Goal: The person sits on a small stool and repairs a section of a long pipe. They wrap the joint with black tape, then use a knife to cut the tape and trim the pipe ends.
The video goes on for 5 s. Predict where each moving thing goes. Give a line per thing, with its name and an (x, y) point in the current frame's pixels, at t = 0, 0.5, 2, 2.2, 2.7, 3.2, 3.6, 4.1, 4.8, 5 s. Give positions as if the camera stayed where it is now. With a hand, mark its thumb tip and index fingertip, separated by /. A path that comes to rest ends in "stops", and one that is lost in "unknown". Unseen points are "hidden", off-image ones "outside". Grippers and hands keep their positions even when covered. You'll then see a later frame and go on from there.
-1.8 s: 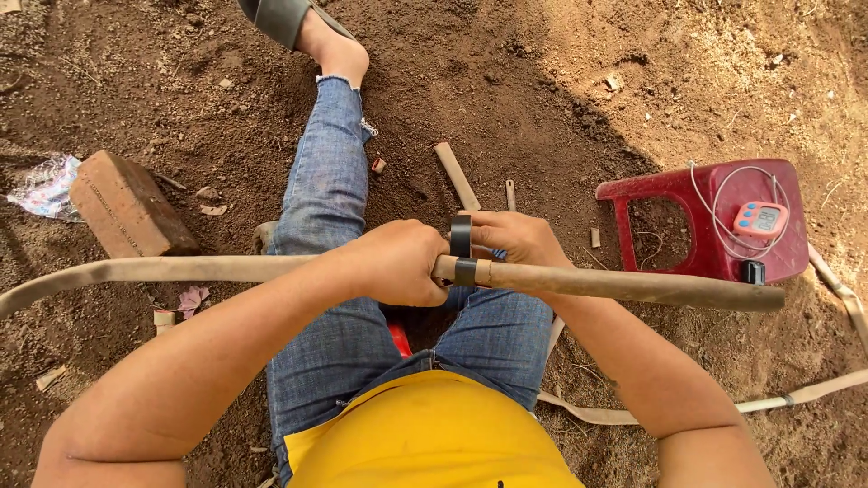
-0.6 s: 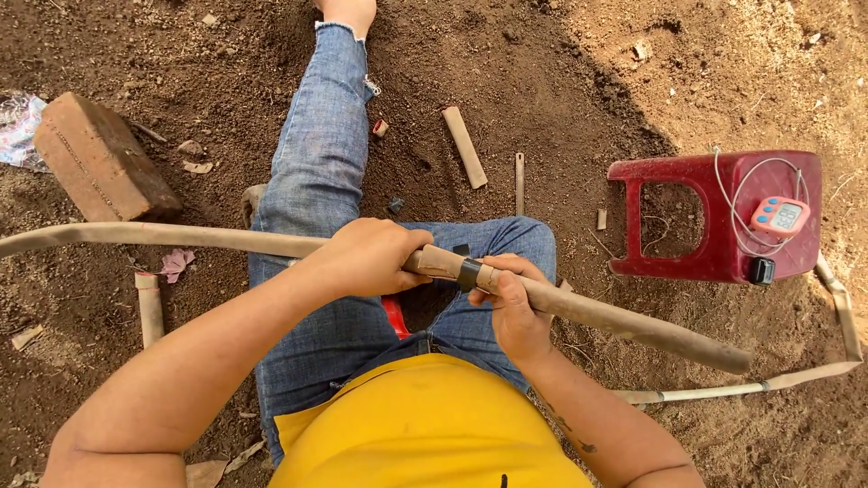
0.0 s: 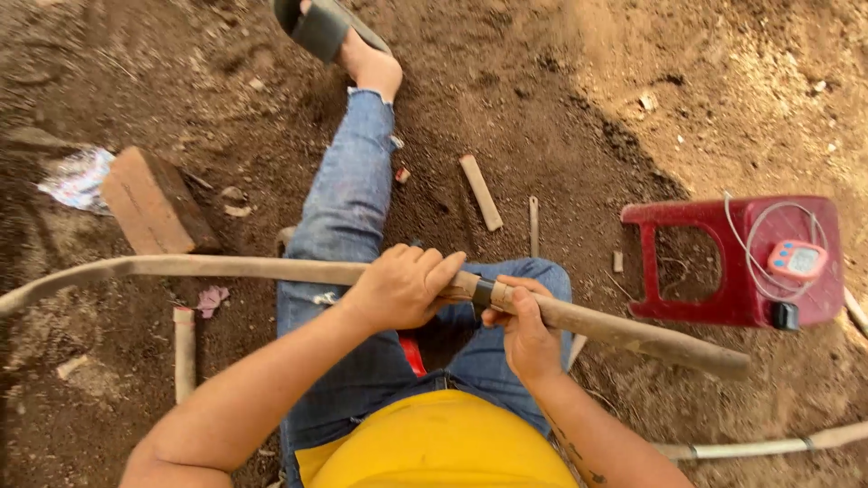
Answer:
long tan hose: (499, 296) (491, 281) (498, 272) (502, 282) (510, 282) (519, 276) (512, 276) (510, 280) (516, 291) (518, 294)
black tape roll: (480, 314) (474, 297) (476, 298) (482, 307) (489, 304) (491, 300) (480, 296) (484, 305) (484, 235) (484, 219)
left hand: (453, 295)/(462, 251) (456, 291)/(466, 241) (459, 290)/(460, 243) (466, 300)/(464, 255) (475, 297)/(472, 257) (463, 282)/(471, 249) (461, 276)/(461, 256) (454, 281)/(451, 268) (464, 284)/(454, 278) (468, 287)/(457, 276)
right hand: (520, 290)/(502, 283) (513, 270)/(494, 265) (480, 284)/(463, 283) (481, 279)/(462, 276) (484, 282)/(469, 272) (489, 281)/(473, 287) (487, 283)/(470, 281) (487, 297)/(483, 294) (482, 222)/(479, 234) (475, 204)/(471, 216)

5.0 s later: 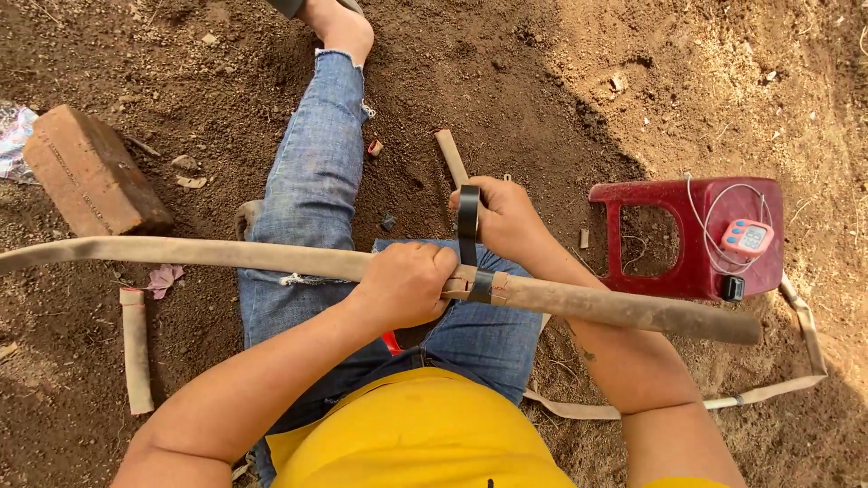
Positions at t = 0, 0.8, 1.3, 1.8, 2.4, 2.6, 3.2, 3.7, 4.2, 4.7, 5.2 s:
long tan hose: (500, 289) (496, 279) (495, 279) (501, 277) (500, 266) (494, 258) (499, 244) (492, 240) (489, 250) (494, 301) (494, 328)
black tape roll: (468, 213) (465, 226) (462, 236) (463, 226) (465, 199) (465, 190) (448, 271) (456, 329) (457, 334) (456, 326) (443, 254)
left hand: (449, 282)/(439, 271) (441, 280)/(459, 220) (444, 283)/(469, 220) (443, 282)/(463, 231) (449, 274)/(443, 251) (449, 265)/(439, 246) (440, 250)/(435, 233) (439, 255)/(430, 238) (431, 262)/(428, 252) (432, 299)/(424, 296) (430, 320)/(429, 311)
right hand: (459, 198)/(455, 210) (464, 209)/(464, 207) (483, 268)/(480, 266) (472, 247)/(479, 218) (450, 213)/(453, 210) (452, 198)/(455, 199) (429, 293)/(431, 302) (445, 358)/(445, 349) (448, 359)/(447, 346) (450, 342)/(449, 336) (451, 282)/(441, 254)

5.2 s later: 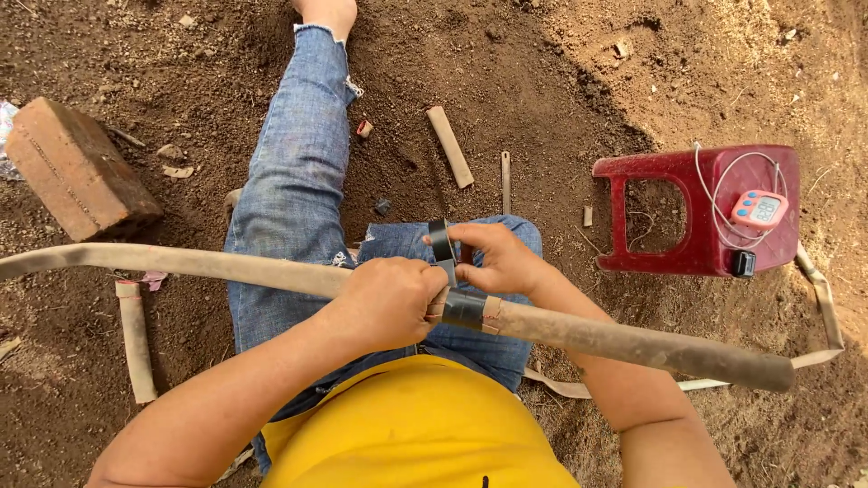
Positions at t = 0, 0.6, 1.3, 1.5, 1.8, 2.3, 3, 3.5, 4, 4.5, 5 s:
long tan hose: (492, 316) (482, 309) (469, 312) (474, 306) (453, 278) (504, 241) (500, 232) (514, 283) (517, 314) (510, 330) (521, 327)
black tape roll: (441, 240) (435, 220) (438, 265) (440, 267) (436, 241) (442, 269) (435, 317) (451, 311) (464, 248) (465, 241) (482, 306)
left hand: (427, 307)/(426, 299) (424, 314)/(421, 287) (422, 316)/(417, 286) (428, 306)/(416, 285) (444, 293)/(420, 262) (435, 249)/(429, 229) (426, 243)/(420, 232) (432, 280)/(427, 265) (432, 297)/(418, 298) (428, 321)/(418, 303) (441, 310)/(431, 305)
right hand: (449, 269)/(438, 240) (455, 256)/(426, 221) (474, 312)/(415, 262) (478, 322)/(424, 261) (451, 299)/(427, 227) (428, 335)/(422, 279) (427, 365)/(418, 331) (435, 336)/(431, 317) (460, 280)/(452, 232) (502, 266)/(450, 234) (529, 347)/(470, 314)

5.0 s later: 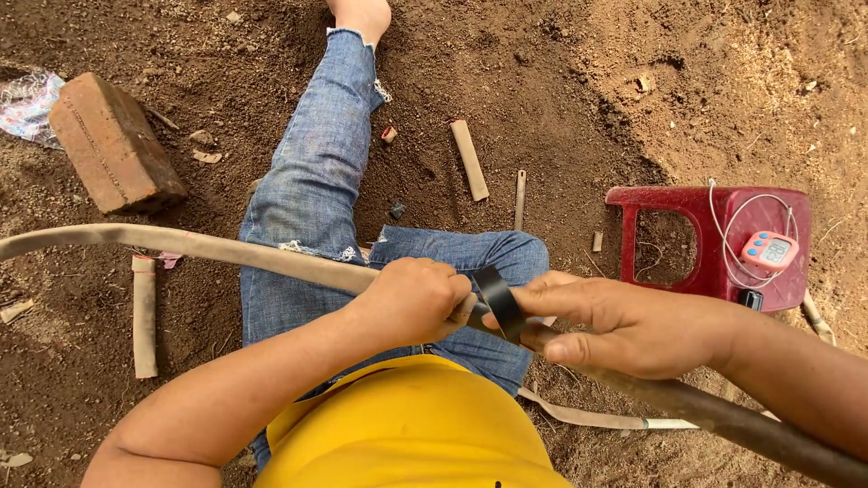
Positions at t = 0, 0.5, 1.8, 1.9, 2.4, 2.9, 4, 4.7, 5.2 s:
long tan hose: (532, 335) (525, 252) (534, 315) (530, 317) (517, 339) (507, 341) (518, 299) (500, 289) (500, 289)
black tape roll: (500, 305) (491, 271) (471, 327) (467, 278) (486, 260) (463, 308) (436, 307) (430, 309) (430, 322)
left hand: (454, 311)/(445, 305) (452, 247)/(443, 241) (439, 305)/(429, 301) (438, 309)/(429, 305) (429, 326)/(434, 307) (430, 323)/(428, 301) (414, 311)/(425, 285) (424, 328)/(425, 313) (437, 348)/(411, 342)
right hand: (544, 347)/(487, 313) (500, 334)/(480, 288) (461, 328)/(459, 314) (469, 318)/(466, 301) (523, 287)/(487, 254) (513, 359)/(463, 303) (449, 350)/(450, 319) (445, 369)/(445, 330) (526, 309)/(524, 307)

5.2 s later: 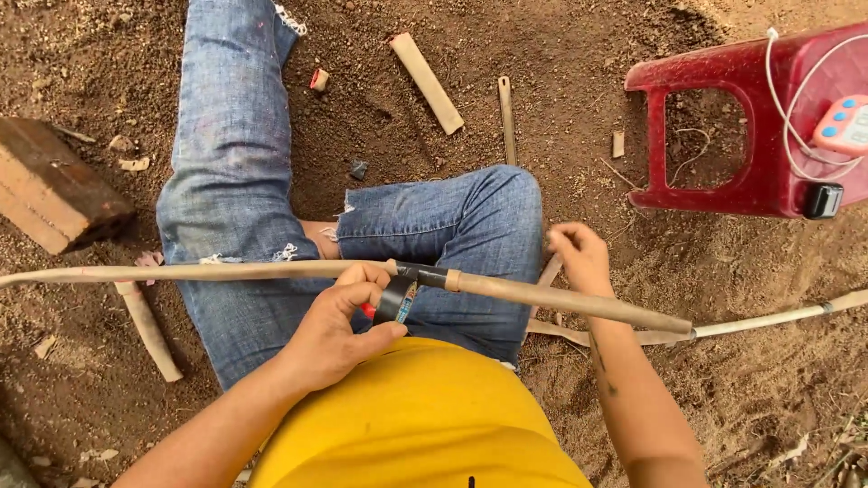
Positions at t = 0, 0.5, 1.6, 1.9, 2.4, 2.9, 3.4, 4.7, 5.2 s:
black tape roll: (395, 302) (401, 309) (406, 282) (385, 270) (389, 282) (386, 282) (384, 279) (387, 285) (388, 286)
hacksaw blade knife: (507, 125) (507, 125) (805, 323) (503, 258) (415, 255) (409, 254) (413, 255) (391, 241) (388, 245)
left hand: (407, 331)/(375, 329) (403, 343)/(389, 339) (399, 312)/(397, 303) (380, 303)/(377, 293) (378, 316)/(375, 301) (378, 317)/(371, 303) (378, 312)/(376, 301) (380, 316)/(370, 305) (376, 322)/(369, 311)
right hand: (546, 238)/(545, 235) (520, 208)/(524, 202) (741, 292)/(763, 281) (509, 332)/(499, 302) (477, 328)/(461, 306) (472, 326)/(457, 308) (475, 327)/(461, 312) (464, 315)/(447, 311) (465, 321)/(451, 311)

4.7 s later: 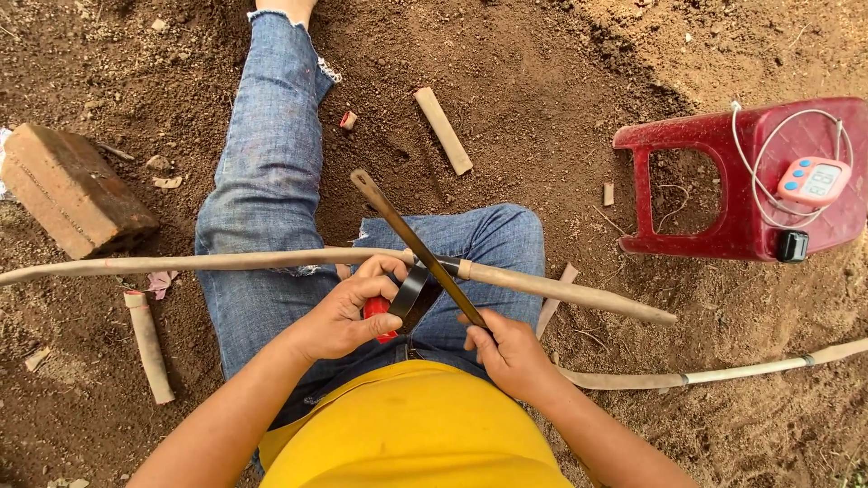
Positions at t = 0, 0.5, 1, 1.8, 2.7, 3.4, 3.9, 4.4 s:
long tan hose: (465, 270) (465, 270) (465, 270) (465, 270) (465, 270) (465, 270) (406, 237) (427, 251)
black tape roll: (410, 293) (409, 295) (401, 290) (406, 306) (235, 195) (310, 143) (372, 179) (396, 179)
hacksaw blade knife: (419, 249) (416, 254) (413, 250) (404, 266) hidden hidden hidden hidden
left hand: (403, 321)/(392, 312) (397, 327)/(391, 317) (391, 321)/(384, 312) (390, 327)/(379, 322) (257, 216)/(242, 200) (357, 204)/(357, 185) (384, 241)/(380, 222) (408, 225)/(411, 221)
right hand: (476, 326)/(460, 323) (476, 333)/(463, 324) (474, 332)/(462, 326) (476, 328)/(463, 332) (565, 302)/(565, 291) (820, 200)/(802, 213) (422, 230)/(438, 245) (467, 248)/(474, 220)

